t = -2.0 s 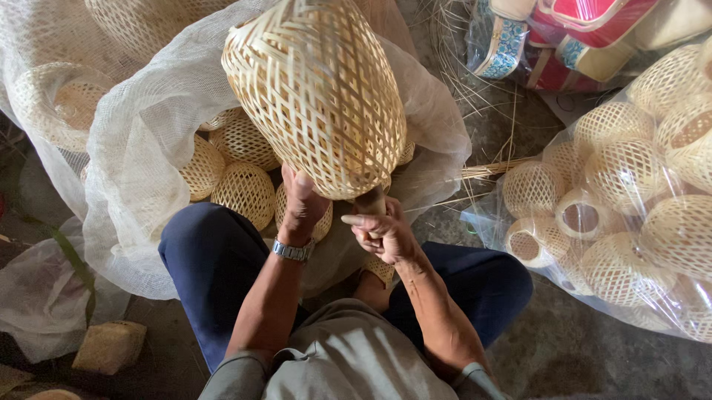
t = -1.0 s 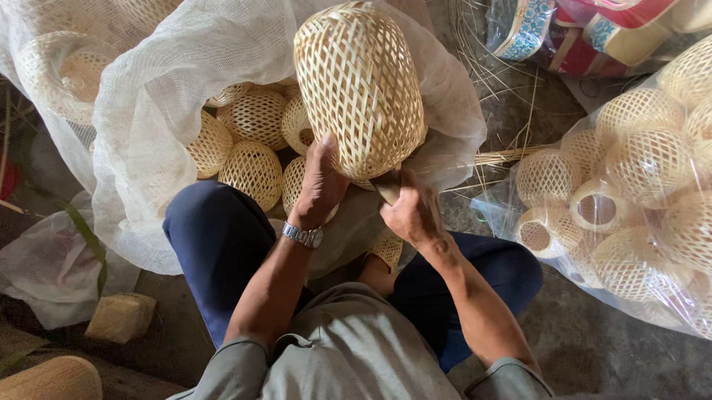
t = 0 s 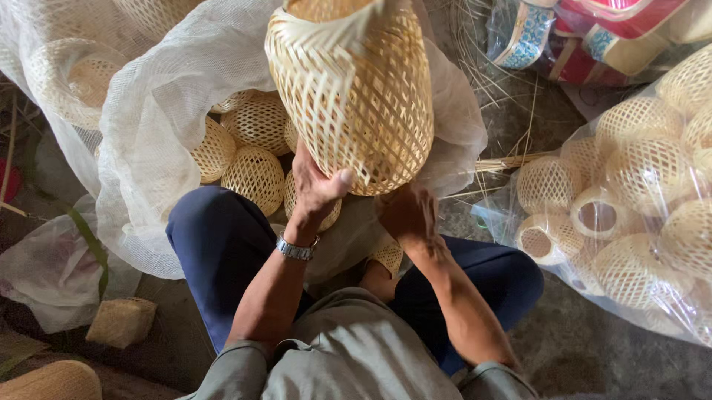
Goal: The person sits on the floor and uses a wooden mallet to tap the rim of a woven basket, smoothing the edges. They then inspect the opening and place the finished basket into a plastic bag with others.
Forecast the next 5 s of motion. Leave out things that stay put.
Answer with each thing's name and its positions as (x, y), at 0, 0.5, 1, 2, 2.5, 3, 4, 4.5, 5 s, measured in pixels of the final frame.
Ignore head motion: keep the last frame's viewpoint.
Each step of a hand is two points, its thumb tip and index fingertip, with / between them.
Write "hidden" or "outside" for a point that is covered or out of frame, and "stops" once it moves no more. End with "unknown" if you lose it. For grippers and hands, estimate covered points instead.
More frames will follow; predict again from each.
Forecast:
woven bamboo lantern basket: (350, 94) (333, 83) (359, 94) (352, 85) (341, 85) (366, 96) (360, 96) (394, 124) (427, 150)
wooden mallet with metal end: (375, 207) (378, 207) (380, 207) (383, 194) (385, 188) (395, 203) (385, 205) (498, 192) (529, 148)
left hand: (354, 170)/(319, 113) (352, 152)/(318, 124) (310, 161)/(349, 123) (348, 178)/(328, 128) (322, 164)/(343, 134) (347, 179)/(339, 136) (320, 151)/(354, 132) (329, 152)/(352, 133) (332, 132)/(372, 137)
right hand: (386, 193)/(392, 185) (398, 161)/(401, 159) (370, 226)/(365, 222) (373, 193)/(383, 171) (375, 185)/(389, 170) (371, 201)/(369, 188) (371, 227)/(373, 224) (467, 197)/(471, 186) (513, 151)/(505, 138)

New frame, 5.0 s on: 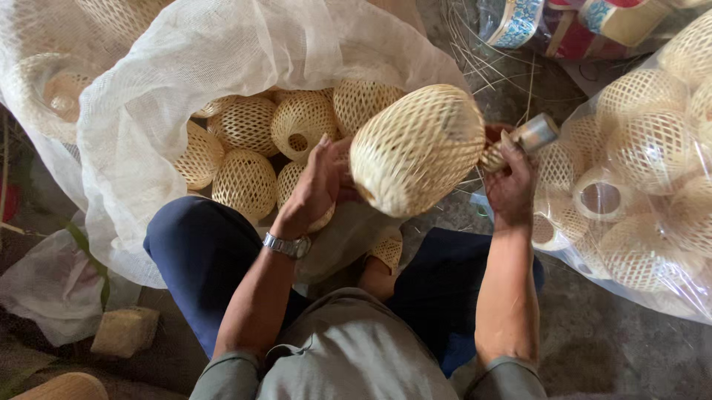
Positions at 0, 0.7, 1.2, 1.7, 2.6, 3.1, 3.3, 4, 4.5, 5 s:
woven bamboo lantern basket: (417, 150) (423, 148) (416, 143) (411, 127) (464, 135) (495, 191) (518, 223) (582, 275) (619, 304) (600, 302)
wooden mallet with metal end: (520, 141) (463, 189) (495, 169) (627, 216) hidden hidden outside outside outside outside
left hand: (320, 138)/(362, 140) (376, 157)/(371, 122) (398, 184)/(355, 105) (326, 117)/(372, 107) (374, 108)/(428, 114) (412, 140)/(466, 152) (438, 165)/(492, 170) (526, 183)/(564, 200) (572, 212)/(599, 226) (553, 221)/(581, 229)
right hand: (503, 145)/(495, 133) (460, 177)/(457, 166) (480, 171)/(473, 155) (605, 219)/(605, 196) (415, 391)/(410, 399) outside (613, 396)/(630, 399) (623, 377)/(649, 373) outside outside/(665, 392)

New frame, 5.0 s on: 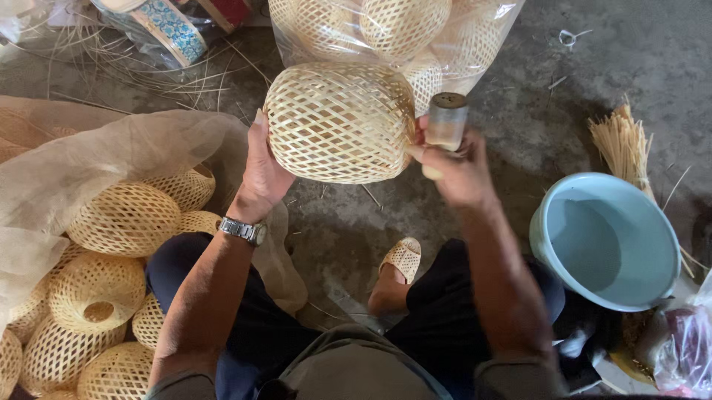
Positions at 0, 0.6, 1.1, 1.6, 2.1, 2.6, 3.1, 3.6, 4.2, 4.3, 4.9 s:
woven bamboo lantern basket: (339, 122) (365, 186) (360, 183) (361, 180) (371, 184) (370, 184) (361, 182) (357, 192) (368, 194) (369, 191) (357, 191)
flat tapered bamboo stick: hidden hidden hidden outside outside outside outside (705, 251) (490, 135) (481, 129) (470, 122)
left hand: (251, 117)/(294, 95) (371, 197)/(339, 152) (365, 204)/(351, 161) (369, 186)/(351, 152) (378, 182)/(357, 157) (377, 180)/(358, 155) (370, 182)/(354, 153) (365, 189)/(343, 156) (381, 212)/(365, 166) (382, 215)/(372, 166) (377, 200)/(365, 162)
right hand: (415, 150)/(420, 123) (465, 241)/(471, 238) (443, 239)/(449, 232) (459, 286)/(464, 294) outside outside outside outside (519, 143)/(527, 133) (505, 135)/(511, 127) (488, 129)/(494, 125)

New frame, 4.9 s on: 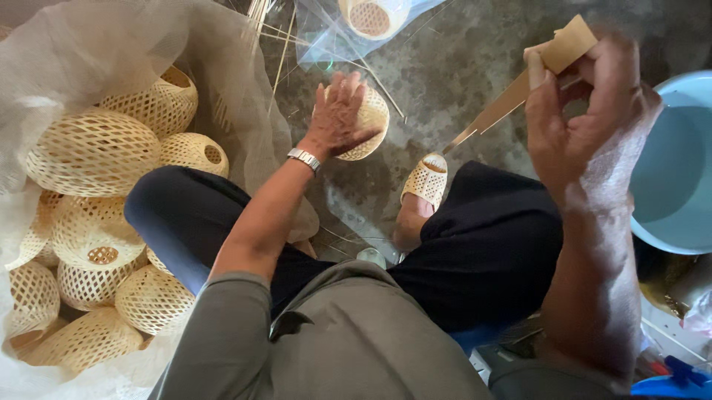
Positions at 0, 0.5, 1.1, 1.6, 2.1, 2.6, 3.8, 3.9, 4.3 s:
flat tapered bamboo stick: (521, 89) (522, 76) (505, 74) (367, 38) (312, 99) (318, 99) (330, 99) stops
left hand: (382, 131)/(365, 78) (377, 123)/(369, 82) (373, 121)/(351, 85) (366, 128)/(337, 84) stops
right hand: (554, 67)/(569, 60) (555, 63)/(570, 52) (555, 63)/(582, 38) outside (343, 76)/(343, 68) (348, 79)/(346, 71) (362, 72)/(357, 69) (357, 79)/(360, 72) (348, 85)/(356, 75)

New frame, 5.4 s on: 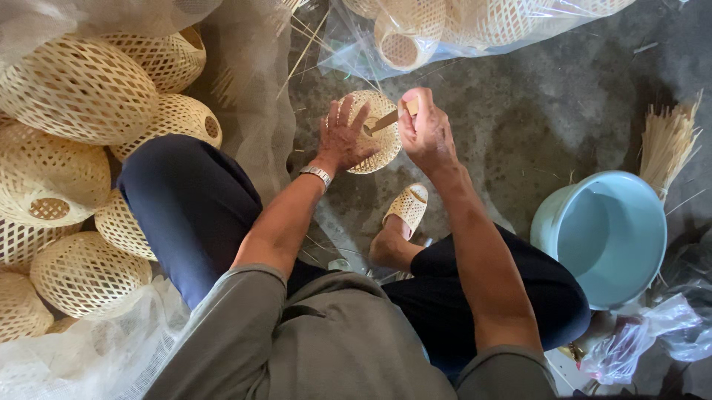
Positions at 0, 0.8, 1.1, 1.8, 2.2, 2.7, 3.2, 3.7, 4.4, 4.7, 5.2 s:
flat tapered bamboo stick: (388, 118) (383, 113) (393, 114) (382, 124) (378, 122) (388, 127) (440, 137) (449, 126) (441, 127) (436, 129) (434, 127)
left hand: (377, 152)/(366, 104) (377, 155)/(361, 103) (377, 152)/(360, 102) (378, 151)/(360, 102) (378, 153)/(360, 103) (376, 151)/(362, 102) (375, 143)/(379, 120) (378, 126)/(372, 124) (378, 127)/(369, 123) (374, 132)/(370, 127) (370, 133)/(364, 129)
right hand: (404, 109)/(410, 98) (394, 106)/(399, 98) (393, 107)/(398, 98) (383, 115)/(383, 108) (382, 113)/(387, 107) (384, 118)/(389, 114) (385, 118)/(388, 114) (393, 120)/(398, 107) (379, 150)/(401, 133) (369, 155)/(420, 120) (365, 163)/(409, 124)

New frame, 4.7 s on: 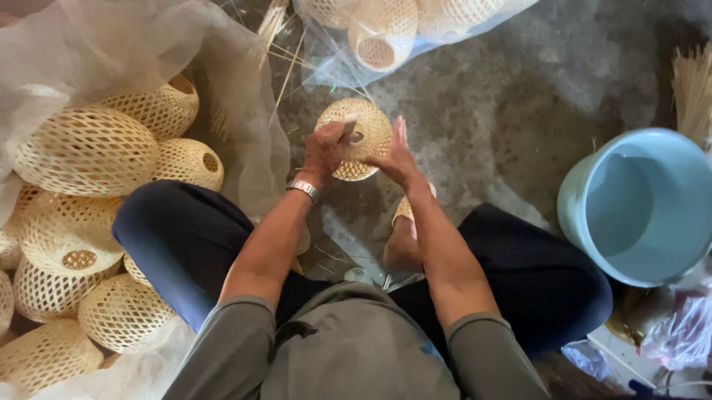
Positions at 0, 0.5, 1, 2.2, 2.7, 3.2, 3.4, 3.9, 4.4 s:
flat tapered bamboo stick: (349, 126) (348, 124) (349, 126) (348, 129) (345, 129) (343, 130) (347, 146) stops
left hand: (354, 135)/(349, 132) (351, 137)/(344, 135) (350, 136)/(342, 135) (351, 140)/(345, 134) (345, 141)/(342, 137) (344, 143)/(341, 134) (349, 168)/(329, 120) (344, 189)/(332, 116) (343, 180)/(331, 116)
right hand: (357, 158)/(402, 113) (353, 167)/(392, 120) (351, 167)/(388, 119) (348, 177)/(375, 111) (349, 175)/(372, 111) (348, 178)/(373, 111) (349, 177)/(373, 111) (350, 183)/(375, 111) (351, 183)/(372, 111)

